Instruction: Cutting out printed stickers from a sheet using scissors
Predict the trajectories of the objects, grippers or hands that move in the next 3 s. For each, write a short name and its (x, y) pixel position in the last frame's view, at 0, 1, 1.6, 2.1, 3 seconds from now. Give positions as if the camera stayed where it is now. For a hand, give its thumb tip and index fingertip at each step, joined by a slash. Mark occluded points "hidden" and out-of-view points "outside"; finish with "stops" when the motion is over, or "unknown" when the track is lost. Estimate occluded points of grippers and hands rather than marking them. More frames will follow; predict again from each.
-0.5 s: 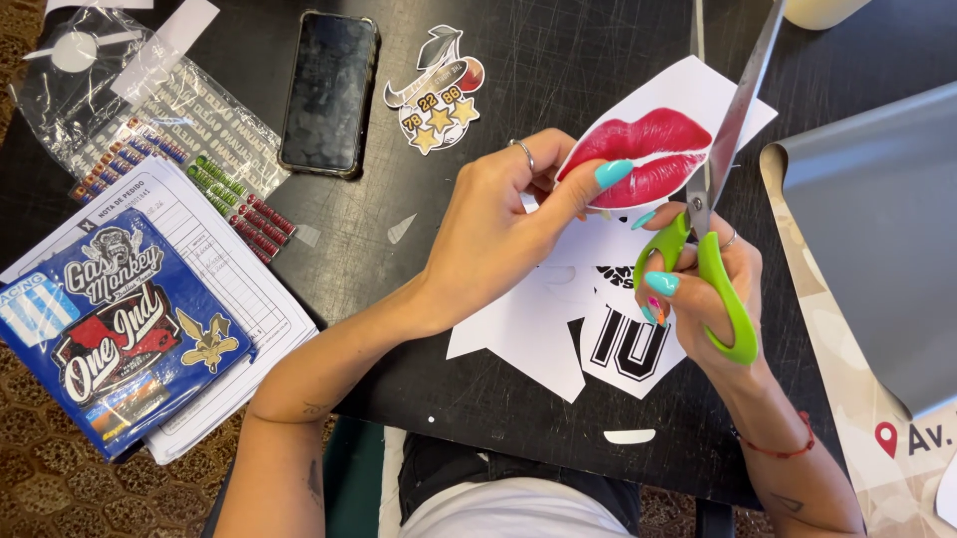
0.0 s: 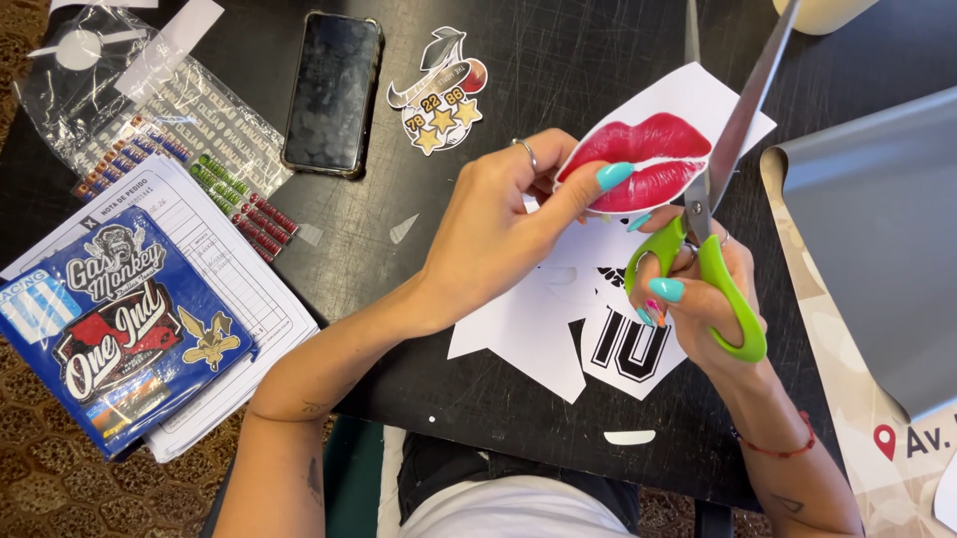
green-handled scissors: (698, 209) (707, 206) (690, 219) (672, 228) (661, 232)
red lips sticker on white paper: (644, 158) (652, 166) (622, 147) (596, 139) (579, 137)
left hand: (608, 170)/(584, 206) (617, 185)/(592, 218) (586, 148)/(560, 185) (563, 129)/(540, 170) (548, 118)/(525, 159)
right hand: (658, 287)/(647, 234) (673, 284)/(658, 238) (653, 285)/(644, 252) (642, 290)/(631, 263) (636, 298)/(625, 270)

